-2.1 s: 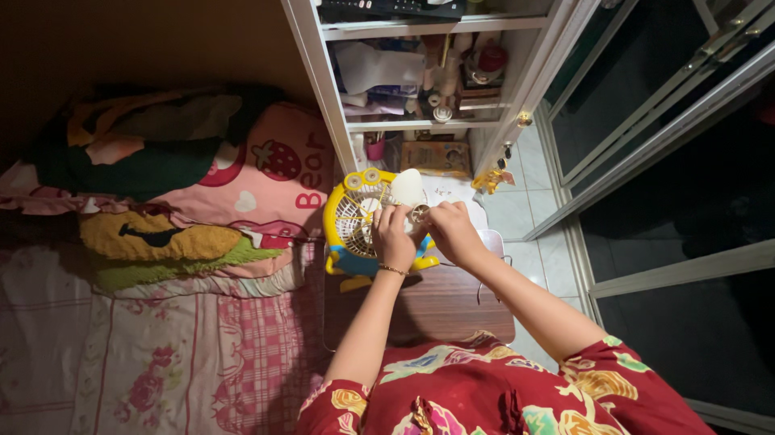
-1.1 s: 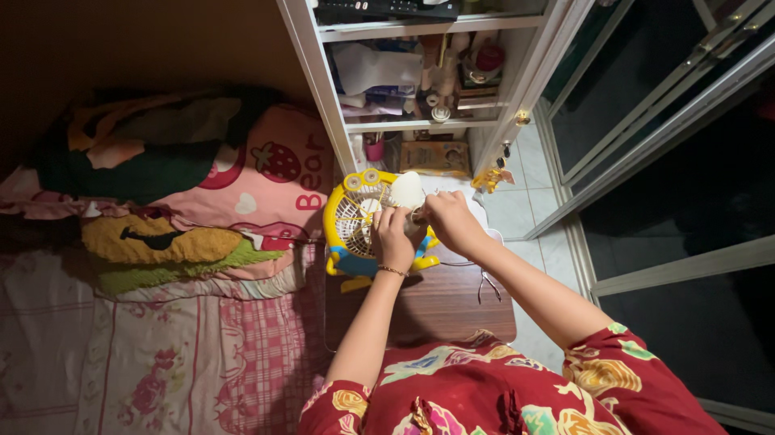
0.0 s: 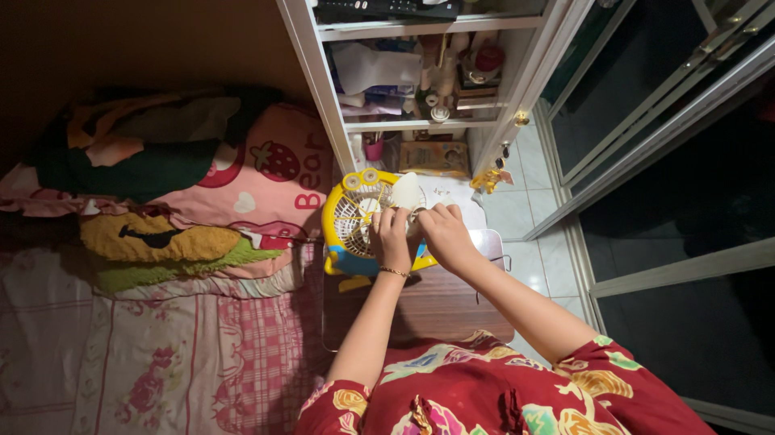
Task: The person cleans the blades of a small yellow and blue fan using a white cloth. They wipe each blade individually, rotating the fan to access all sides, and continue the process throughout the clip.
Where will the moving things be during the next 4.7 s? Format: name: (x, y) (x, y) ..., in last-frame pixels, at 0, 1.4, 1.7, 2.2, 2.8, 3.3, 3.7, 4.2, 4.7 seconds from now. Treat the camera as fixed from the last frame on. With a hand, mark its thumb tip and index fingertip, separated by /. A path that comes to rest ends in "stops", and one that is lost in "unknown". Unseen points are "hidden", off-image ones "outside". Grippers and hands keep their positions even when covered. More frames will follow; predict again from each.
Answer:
left hand: (425, 221)/(409, 214) (422, 226)/(404, 213) (423, 225)/(403, 215) (421, 225)/(403, 214) (425, 224)/(407, 215) (426, 225)/(410, 216) (421, 227)/(411, 218) (416, 231)/(405, 220) (412, 234)/(397, 224)
right hand: (426, 230)/(422, 225) (431, 231)/(430, 227) (425, 229)/(429, 227) (431, 221)/(437, 222) (429, 228)/(428, 228) (429, 229)/(428, 228) (426, 230)/(427, 231) (432, 221)/(439, 223) (439, 219)/(443, 222)

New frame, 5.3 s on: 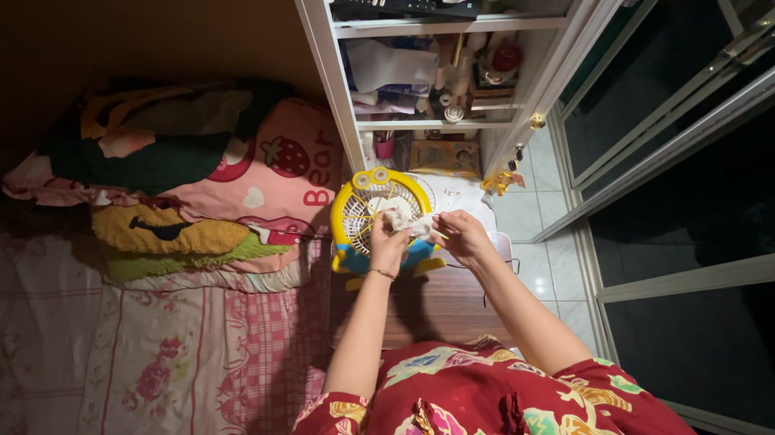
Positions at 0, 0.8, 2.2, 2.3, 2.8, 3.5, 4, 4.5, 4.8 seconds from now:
white three-blade fan propeller: (414, 226) (419, 225) (408, 226) (411, 226) (414, 226) (426, 211) (432, 209) stops
white cloth: (404, 222) (405, 217) (385, 247) (385, 257) hidden hidden hidden hidden hidden
left hand: (409, 230)/(396, 211) (395, 218)/(414, 208) (377, 222)/(379, 221) (384, 221)/(382, 222) (418, 234)/(408, 218) (429, 216)/(422, 199) (441, 217)/(425, 198) (431, 216)/(425, 198) (433, 215)/(426, 196)
right hand: (446, 215)/(448, 218) (439, 218)/(442, 220) (450, 222)/(455, 225) (447, 225)/(453, 224) (433, 225)/(434, 224) (432, 225)/(435, 219) (442, 224)/(442, 216) (437, 222)/(437, 215) (434, 220)/(434, 215)

